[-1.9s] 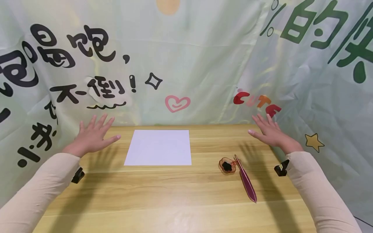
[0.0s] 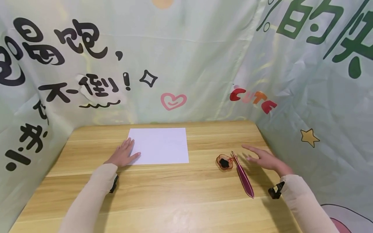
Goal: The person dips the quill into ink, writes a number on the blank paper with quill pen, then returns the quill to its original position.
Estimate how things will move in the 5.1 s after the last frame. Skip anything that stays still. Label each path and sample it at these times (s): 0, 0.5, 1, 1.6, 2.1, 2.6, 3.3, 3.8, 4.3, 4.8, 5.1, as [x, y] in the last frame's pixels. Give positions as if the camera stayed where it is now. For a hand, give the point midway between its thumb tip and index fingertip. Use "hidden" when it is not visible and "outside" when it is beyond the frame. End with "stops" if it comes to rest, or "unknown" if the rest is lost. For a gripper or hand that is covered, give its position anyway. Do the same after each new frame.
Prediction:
magenta feather quill pen: [243, 176] [243, 176] [243, 176] [243, 176] [242, 176] [239, 177] [234, 175] [239, 168] [244, 160] [253, 153] [254, 151]
right hand: [248, 153] [246, 158] [244, 160] [242, 162] [241, 164] [240, 165] [239, 165] [241, 160] [241, 156] stops

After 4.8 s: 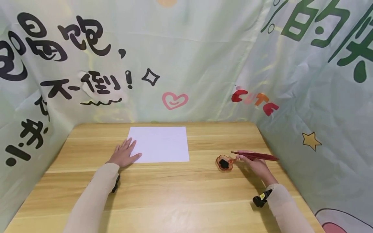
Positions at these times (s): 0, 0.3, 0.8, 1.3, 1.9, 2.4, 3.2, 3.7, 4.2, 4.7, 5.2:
magenta feather quill pen: [254, 155] [255, 153] [255, 151] [251, 152] [248, 153] [247, 154] [244, 154] [244, 154] [245, 154] [245, 153] [242, 152]
right hand: [243, 154] [243, 155] [240, 153] [237, 158] [233, 161] stops

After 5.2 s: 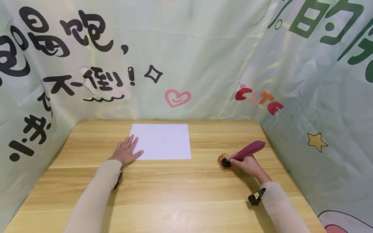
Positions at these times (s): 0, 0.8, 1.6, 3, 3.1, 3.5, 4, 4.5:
magenta feather quill pen: [245, 151] [251, 148] [233, 133] [191, 123] [191, 124] [189, 126] [189, 128] [191, 129]
right hand: [233, 161] [236, 153] [216, 139] [182, 130] [182, 130] [180, 132] [181, 133] [184, 135]

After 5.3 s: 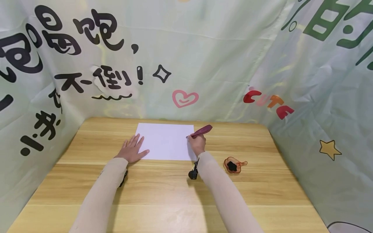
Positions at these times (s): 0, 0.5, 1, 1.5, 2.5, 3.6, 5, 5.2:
magenta feather quill pen: [199, 132] [199, 132] [190, 133] [185, 139] [196, 143] [194, 134] [181, 138] [185, 135]
right hand: [192, 137] [191, 137] [183, 140] [176, 148] [189, 154] [187, 143] [175, 147] [177, 144]

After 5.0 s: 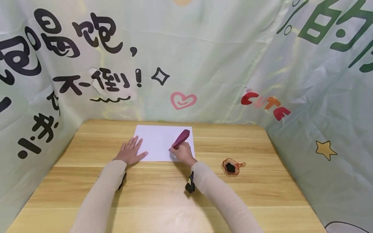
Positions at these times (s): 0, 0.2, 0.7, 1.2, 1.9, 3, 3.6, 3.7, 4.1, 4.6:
magenta feather quill pen: [180, 140] [183, 137] [194, 132] [206, 134] [231, 135] [253, 149] [255, 155] [256, 156] [256, 155] [245, 161]
right hand: [174, 149] [176, 146] [183, 141] [197, 140] [218, 139] [243, 148] [247, 151] [247, 151] [251, 148] [252, 147]

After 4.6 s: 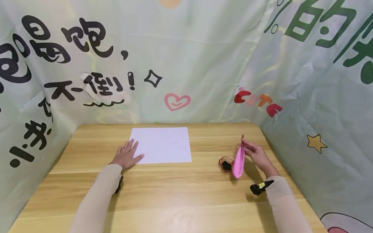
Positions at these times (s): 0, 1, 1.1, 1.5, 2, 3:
magenta feather quill pen: [240, 158] [242, 160] [243, 163] [243, 169] [244, 177] hidden
right hand: [246, 144] [247, 145] [246, 147] [246, 155] [244, 162] unknown

